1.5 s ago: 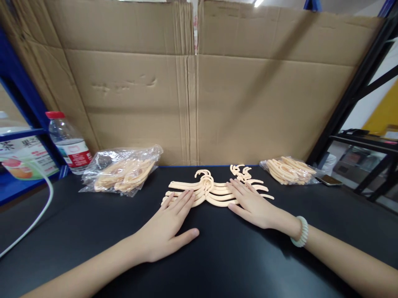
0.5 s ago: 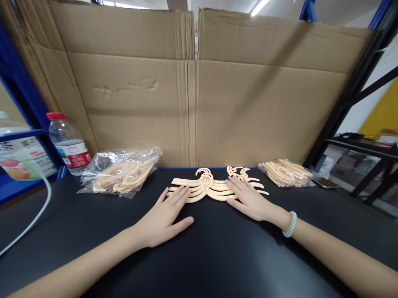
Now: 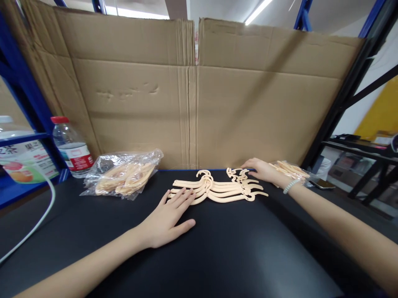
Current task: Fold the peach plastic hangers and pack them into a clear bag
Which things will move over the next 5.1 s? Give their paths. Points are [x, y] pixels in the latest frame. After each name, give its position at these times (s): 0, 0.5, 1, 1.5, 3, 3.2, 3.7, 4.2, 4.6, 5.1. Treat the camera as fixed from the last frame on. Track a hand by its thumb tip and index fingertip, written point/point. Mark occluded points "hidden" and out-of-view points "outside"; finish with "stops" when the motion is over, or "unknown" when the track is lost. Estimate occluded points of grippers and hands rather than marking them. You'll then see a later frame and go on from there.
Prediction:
right hand: [250, 172]/[239, 169] [239, 176]/[227, 175] [243, 177]/[226, 172] [238, 176]/[229, 174] [224, 199]/[226, 181] [225, 198]/[226, 182] [240, 176]/[236, 175] [233, 176]/[230, 177] [233, 178]/[230, 175] [238, 171]/[231, 166]

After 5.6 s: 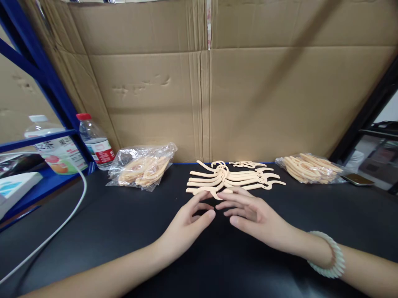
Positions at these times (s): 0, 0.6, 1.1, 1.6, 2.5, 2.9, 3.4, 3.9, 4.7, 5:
peach plastic hanger: [224, 185] [224, 185] [228, 187] [246, 178] [248, 183] [245, 189] [245, 189] [243, 189] [243, 186] [244, 183]
peach hanger end piece: [211, 191] [196, 195] [193, 188] [181, 183] [188, 183] [190, 183] [188, 184] [186, 185] [180, 185] [179, 186]
left hand: [216, 212]/[216, 194] [207, 195]/[204, 204] [207, 198]/[204, 202] [198, 191]/[195, 191] [197, 196]/[195, 194] [198, 195]/[194, 195] [200, 195]/[194, 196] [200, 201]/[192, 198] [200, 196]/[191, 195] [200, 195]/[191, 195]
right hand: [229, 220]/[216, 198] [239, 194]/[232, 191] [239, 192]/[243, 194] [249, 184]/[253, 184] [251, 186]/[249, 189] [249, 192]/[244, 191] [249, 191]/[244, 192] [248, 193]/[245, 194] [246, 194]/[246, 197] [245, 189]/[246, 190]

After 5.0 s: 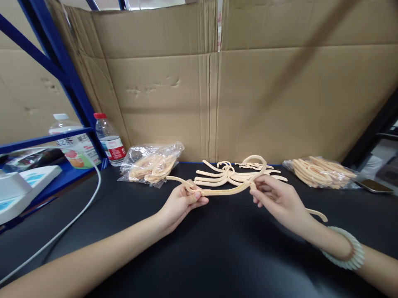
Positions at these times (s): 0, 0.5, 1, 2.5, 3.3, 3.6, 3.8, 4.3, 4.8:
peach plastic hanger: [250, 183] [258, 176] [247, 183] [237, 198] stops
peach hanger end piece: [186, 184] [189, 192] [189, 201] [183, 198] [183, 194] stops
left hand: [207, 193]/[198, 193] [211, 196]/[212, 208] [223, 241]/[233, 236] [220, 236]/[231, 226] [223, 243]/[238, 241] stops
right hand: [252, 189]/[252, 191] [260, 178]/[257, 171] [251, 187]/[247, 183] [243, 200]/[238, 200] [238, 226]/[242, 230] stops

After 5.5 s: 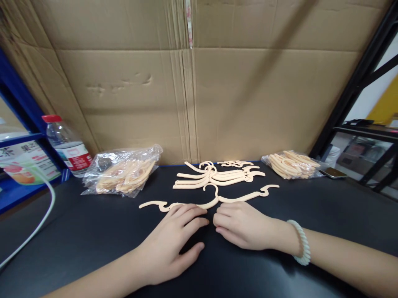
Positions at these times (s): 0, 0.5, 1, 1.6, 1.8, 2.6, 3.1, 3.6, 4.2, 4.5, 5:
peach plastic hanger: [209, 180] [209, 180] [209, 180] [209, 180] [209, 180] [209, 180] [209, 180] [233, 169] [237, 174] [238, 175] [236, 181]
peach hanger end piece: hidden hidden [238, 163] [237, 163] [241, 157] [182, 206] [175, 202] [164, 186] [155, 181] [153, 183] [158, 183]
left hand: [199, 244]/[213, 226] [198, 246]/[213, 238] [198, 248]/[213, 241] [198, 247]/[212, 240] [198, 246]/[212, 241] [196, 212]/[195, 215] [185, 203]/[181, 211] [180, 192]/[174, 200] [175, 189]/[175, 187] [175, 190]/[173, 191] [175, 195]/[172, 198]
right hand: [219, 229]/[220, 231] [245, 170]/[243, 171] [236, 162]/[237, 161] [235, 163]/[236, 160] [239, 157]/[240, 156] [198, 212]/[205, 207] [226, 184]/[230, 189] [237, 172]/[232, 169] [245, 185]/[238, 182] [247, 186]/[239, 183] [247, 189]/[239, 186]

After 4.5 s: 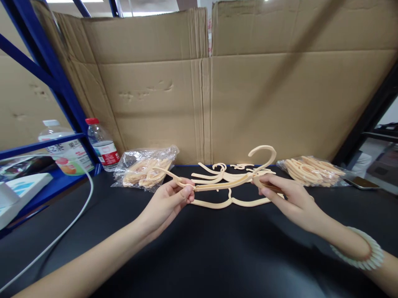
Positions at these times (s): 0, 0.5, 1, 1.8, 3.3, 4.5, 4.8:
peach plastic hanger: [255, 177] [254, 183] [254, 184] [253, 185] [247, 175] [233, 198] [233, 197]
peach hanger end piece: [176, 179] [181, 180] [183, 181] [185, 185] [176, 194] stops
left hand: [196, 187]/[192, 188] [196, 191]/[193, 193] [196, 193]/[191, 195] [198, 195]/[195, 198] [198, 193]/[186, 198] [216, 249]/[227, 234] [217, 250]/[229, 231]
right hand: [263, 188]/[255, 185] [263, 191]/[255, 188] [263, 192]/[255, 188] [262, 193]/[254, 189] [257, 192]/[253, 181] [258, 208]/[252, 211] [257, 206]/[247, 204]

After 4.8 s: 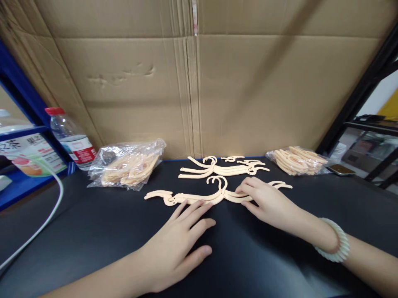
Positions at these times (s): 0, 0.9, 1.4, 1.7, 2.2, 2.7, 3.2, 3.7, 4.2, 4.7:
peach hanger end piece: [236, 157] [236, 157] [236, 157] [236, 157] [236, 157] [236, 157] [236, 157] [236, 158] [221, 158] [183, 209]
left hand: [206, 247]/[219, 227] [208, 246]/[218, 227] [201, 232]/[216, 230] [198, 232]/[217, 234] [198, 231]/[217, 233] [197, 233]/[216, 234] [197, 237]/[218, 226] [197, 238]/[218, 232] [204, 241]/[219, 221] [201, 207]/[206, 211]
right hand: [247, 198]/[237, 197] [246, 196]/[237, 196] [242, 202]/[237, 204] [240, 219]/[231, 218] [239, 219]/[231, 217] [242, 191]/[238, 192] [244, 157]/[243, 157] [235, 161]/[236, 160] [233, 150]/[232, 148] [205, 211]/[209, 205]

